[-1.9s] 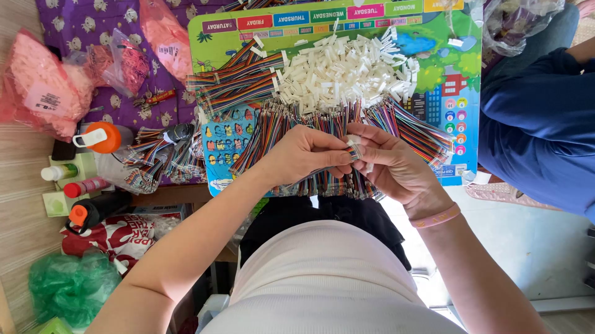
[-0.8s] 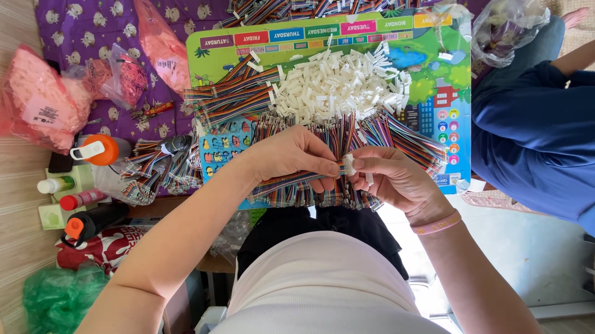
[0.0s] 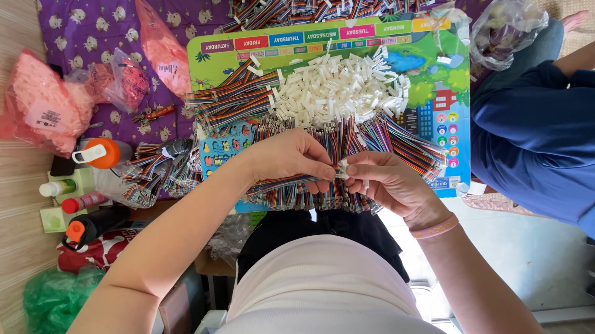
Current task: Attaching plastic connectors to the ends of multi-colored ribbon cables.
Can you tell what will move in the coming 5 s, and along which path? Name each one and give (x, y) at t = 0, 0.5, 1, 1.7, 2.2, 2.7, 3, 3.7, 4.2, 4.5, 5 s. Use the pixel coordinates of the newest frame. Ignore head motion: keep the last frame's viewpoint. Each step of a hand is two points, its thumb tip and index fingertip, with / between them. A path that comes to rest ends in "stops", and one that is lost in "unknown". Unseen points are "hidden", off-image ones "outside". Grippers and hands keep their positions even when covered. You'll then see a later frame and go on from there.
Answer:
multi-colored ribbon cable: (290, 181) (287, 181) (284, 188) (294, 192) (326, 173) (327, 172) (330, 168) (336, 158) (340, 155) stops
white plastic connector: (343, 169) (339, 169) (336, 175) (335, 177) (338, 169) (338, 169) (340, 163) (350, 158) (354, 156) stops
left hand: (335, 177)/(336, 180) (329, 178)/(330, 179) (328, 183)/(328, 184) (326, 184)/(329, 188) (319, 173)/(324, 184) (323, 175)/(329, 190) (325, 165)/(331, 176) (330, 162)/(322, 163) (331, 163)/(322, 163) (332, 161)/(324, 161) (336, 162)/(326, 162)
right hand: (354, 168)/(344, 164) (349, 171)/(339, 168) (342, 175)/(335, 171) (336, 177)/(333, 176) (338, 171)/(335, 169) (336, 174)/(334, 173) (340, 169)/(336, 168) (350, 161)/(345, 160) (354, 160)/(350, 159) (355, 156)/(351, 157) (357, 155)/(354, 155)

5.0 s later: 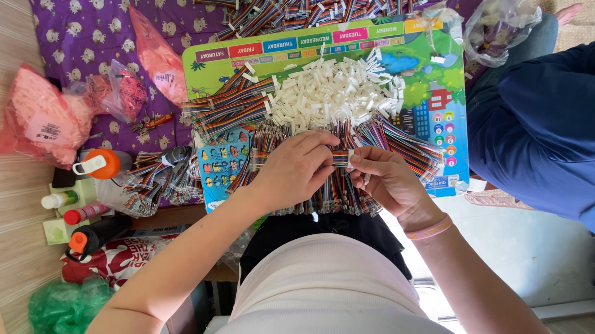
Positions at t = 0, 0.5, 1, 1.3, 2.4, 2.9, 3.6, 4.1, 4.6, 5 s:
multi-colored ribbon cable: (338, 159) (332, 164) (278, 144) (235, 92) (232, 104) stops
white plastic connector: (351, 158) (349, 163) (317, 131) (251, 77) stops
multi-colored ribbon cable: hidden hidden hidden hidden hidden (352, 137) (339, 133) (327, 151) (325, 176) (324, 181)
left hand: (333, 166)/(323, 166) (335, 164)/(328, 171) (307, 140)/(307, 143) (246, 89)/(243, 80) (342, 156)/(347, 156) (354, 149)/(366, 150) (356, 136)/(361, 133) (329, 105)/(338, 102) (351, 153)/(354, 154) (348, 155)/(350, 160)
right hand: (354, 158)/(351, 158) (353, 162)/(348, 161) (366, 157)/(360, 154) (436, 145)/(445, 142) (415, 185)/(409, 196) (385, 170)/(356, 188) (351, 178)/(355, 195) (348, 195)/(339, 202) (352, 128)/(343, 133) (355, 135)/(344, 136)

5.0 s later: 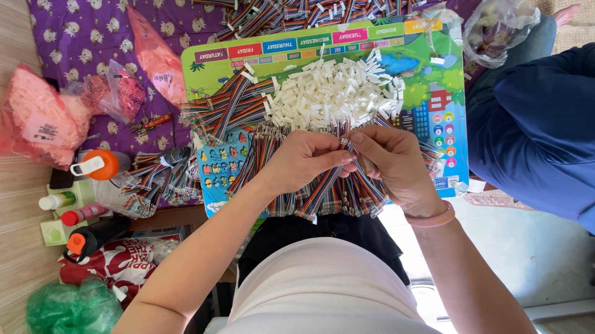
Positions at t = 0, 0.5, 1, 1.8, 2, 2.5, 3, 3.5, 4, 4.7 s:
multi-colored ribbon cable: (324, 183) (319, 181) (315, 178) (317, 186) (324, 170) (307, 184) (299, 180) (302, 193) (295, 189) (295, 183)
white plastic connector: hidden hidden hidden hidden hidden (341, 149) (341, 156) (345, 170) stops
left hand: (349, 156)/(351, 161) (349, 155)/(350, 160) (344, 151)/(345, 158) (344, 158)/(346, 161) (344, 155)/(346, 158) (339, 168)/(344, 167) (334, 166)/(337, 167) (347, 190)/(349, 192) (339, 182)/(339, 184) (337, 181)/(337, 182)
right hand: (356, 137)/(345, 137) (350, 137)/(343, 136) (351, 139)/(343, 136) (337, 142)/(332, 140) (347, 138)/(341, 137) (357, 147)/(346, 141) (355, 159)/(345, 151) (350, 170)/(338, 161) (355, 170)/(344, 164) (359, 170)/(346, 165)

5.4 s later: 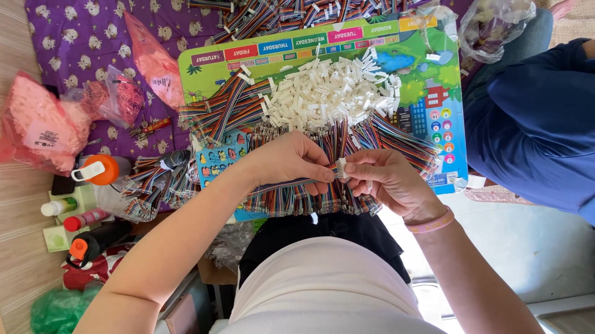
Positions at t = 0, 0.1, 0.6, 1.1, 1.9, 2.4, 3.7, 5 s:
multi-colored ribbon cable: (290, 184) (290, 184) (298, 189) (306, 196) (326, 176) (316, 168) (297, 177) hidden
white plastic connector: (342, 168) (342, 169) (341, 169) (340, 175) (336, 171) (337, 163) (337, 155) hidden
left hand: (334, 179)/(334, 179) (333, 178)/(334, 179) (332, 179)/(334, 183) (332, 189)/(334, 195) (323, 181)/(327, 193) (318, 170)/(317, 182) (319, 149)/(318, 156) (310, 139)/(314, 135)
right hand: (350, 169)/(342, 166) (350, 171)/(343, 169) (348, 171)/(341, 170) (343, 178)/(337, 177) (339, 179)/(334, 181) (339, 168)/(334, 174) (341, 160)/(335, 165) (349, 75)/(349, 88)

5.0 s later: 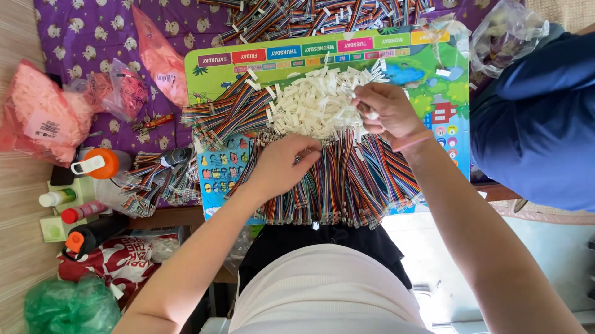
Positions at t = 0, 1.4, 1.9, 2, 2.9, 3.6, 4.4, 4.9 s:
multi-colored ribbon cable: hidden hidden (369, 168) (369, 163) (327, 164) (325, 196) (319, 198) (319, 199)
left hand: (315, 154)/(319, 150) (353, 185)/(358, 181) (372, 177)/(385, 175) (364, 170)/(373, 167) (326, 122)/(335, 120) (351, 177)/(356, 177) (344, 174)/(345, 174) (345, 170)/(347, 168)
right hand: (359, 92)/(357, 104) (386, 183)/(394, 187) (370, 184)/(379, 198) (372, 180)/(372, 203) (346, 204)/(339, 204) (353, 154)/(347, 157) (348, 150)/(351, 172) (353, 147)/(348, 162)

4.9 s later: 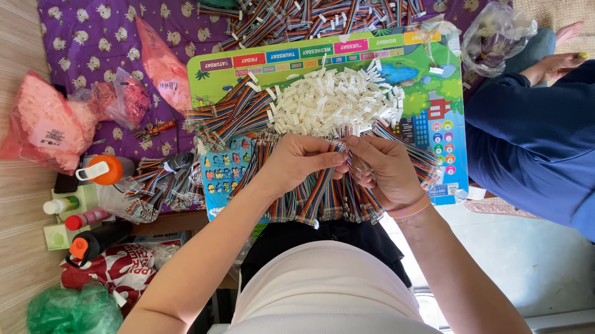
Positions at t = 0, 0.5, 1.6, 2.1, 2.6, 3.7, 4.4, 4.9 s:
multi-colored ribbon cable: (319, 188) (310, 188) (301, 191) (293, 189) (290, 188) (298, 188) stops
left hand: (343, 159)/(346, 157) (343, 161)/(346, 163) (339, 177)/(344, 179) (335, 185)/(336, 184) (335, 186)/(334, 186) (335, 183)/(335, 188) (328, 180)/(333, 189) (327, 179)/(333, 193)
right hand: (350, 137)/(346, 152) (347, 138)/(343, 147) (349, 167)/(338, 160) (356, 172)/(343, 166) (353, 177)/(340, 169) (342, 176)/(338, 175) (347, 177)/(336, 178) (345, 177)/(334, 178)

